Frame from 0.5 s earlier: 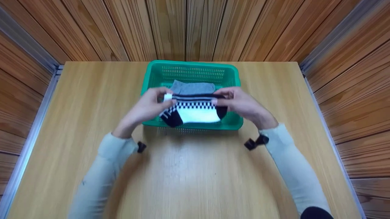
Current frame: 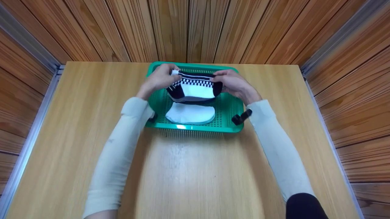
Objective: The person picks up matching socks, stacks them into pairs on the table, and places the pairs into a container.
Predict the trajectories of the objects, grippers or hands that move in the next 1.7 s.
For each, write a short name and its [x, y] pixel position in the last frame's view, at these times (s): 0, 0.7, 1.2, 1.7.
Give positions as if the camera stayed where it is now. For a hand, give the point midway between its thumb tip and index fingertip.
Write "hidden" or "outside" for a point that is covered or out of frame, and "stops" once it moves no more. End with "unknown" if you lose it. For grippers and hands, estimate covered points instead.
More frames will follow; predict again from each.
black and white checkered sock pair: [194, 86] [194, 103] [193, 107] [192, 115]
left hand: [184, 76] [185, 93] [184, 96] [183, 106]
right hand: [212, 79] [212, 96] [211, 101] [211, 107]

